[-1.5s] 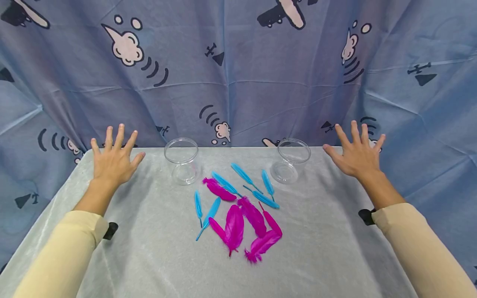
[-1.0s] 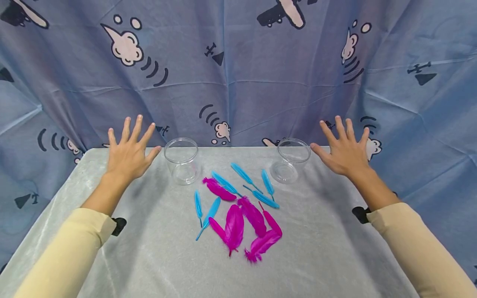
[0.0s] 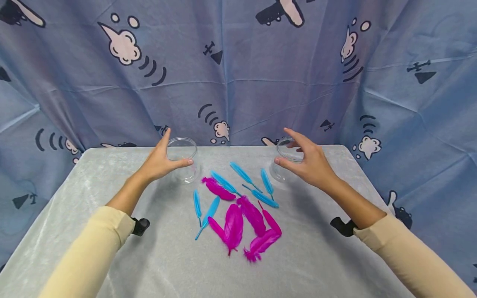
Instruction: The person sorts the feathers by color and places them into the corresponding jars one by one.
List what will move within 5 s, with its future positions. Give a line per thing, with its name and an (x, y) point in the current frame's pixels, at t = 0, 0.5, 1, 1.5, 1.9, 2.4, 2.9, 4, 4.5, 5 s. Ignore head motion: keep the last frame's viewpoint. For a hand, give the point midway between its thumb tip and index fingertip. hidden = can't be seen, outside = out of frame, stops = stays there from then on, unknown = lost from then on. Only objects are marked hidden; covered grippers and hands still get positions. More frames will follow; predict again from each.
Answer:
blue feather: (263, 198) (263, 198) (263, 198) (263, 198) (261, 196) (261, 196) (260, 196) (246, 171) (233, 158) (216, 145)
right hand: (287, 145) (277, 161) (273, 177) (274, 188) (274, 195) (273, 198) (273, 197) (262, 170) (250, 151) (235, 136)

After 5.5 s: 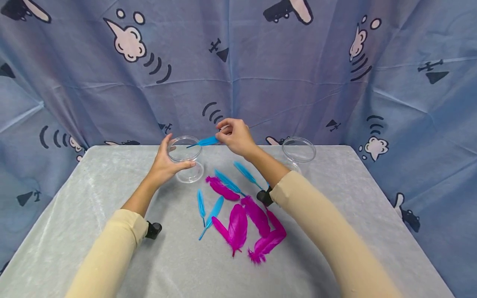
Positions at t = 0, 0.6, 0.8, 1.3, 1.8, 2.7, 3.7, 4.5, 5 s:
blue feather: (206, 142) (192, 153) (189, 160) (192, 164) stops
right hand: (224, 133) (204, 139) (201, 141) (214, 146) (252, 150) (277, 176) (282, 185) (280, 185) (279, 182)

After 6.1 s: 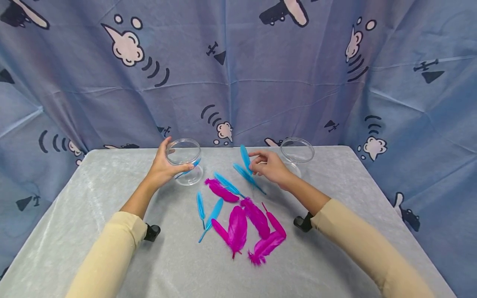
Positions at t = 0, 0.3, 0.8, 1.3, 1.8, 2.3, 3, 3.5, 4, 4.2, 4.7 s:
blue feather: (247, 161) (236, 150) (223, 136) (210, 129) (196, 135) (188, 155) (179, 162) stops
right hand: (256, 161) (246, 150) (231, 137) (217, 133) (205, 138) (200, 147) (239, 153) (253, 163) (257, 169) (256, 172) (255, 175)

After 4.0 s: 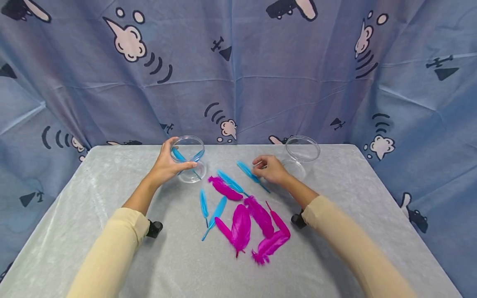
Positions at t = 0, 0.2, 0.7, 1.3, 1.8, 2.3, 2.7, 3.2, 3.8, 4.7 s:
blue feather: (250, 174) (250, 174) (249, 172) (248, 171) (246, 160) (236, 147) (231, 132) (221, 121) (202, 130) (180, 160)
right hand: (261, 168) (260, 171) (259, 174) (258, 173) (254, 160) (245, 148) (238, 137) (229, 125) (210, 134) (200, 147)

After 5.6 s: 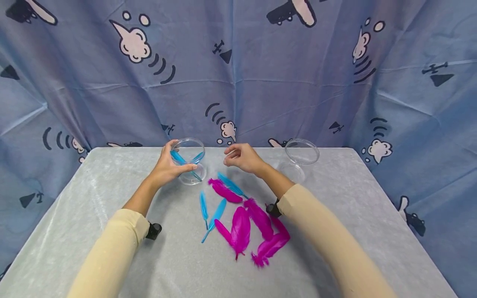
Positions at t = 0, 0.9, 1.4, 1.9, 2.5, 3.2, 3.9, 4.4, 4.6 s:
right hand: (233, 158) (241, 179) (241, 181) (241, 182) (237, 180) (235, 181) (237, 181) (240, 188) (240, 187)

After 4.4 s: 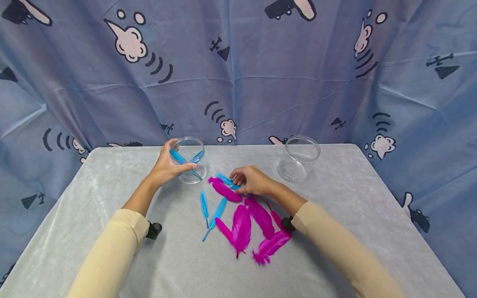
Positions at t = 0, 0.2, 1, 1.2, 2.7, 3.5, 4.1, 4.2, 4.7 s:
blue feather: (230, 182) (230, 182) (232, 178) (233, 172) (206, 124) (190, 140) (185, 155) stops
right hand: (241, 186) (241, 186) (243, 179) (244, 172) (217, 129) (204, 144) (215, 151) (217, 155) (223, 184)

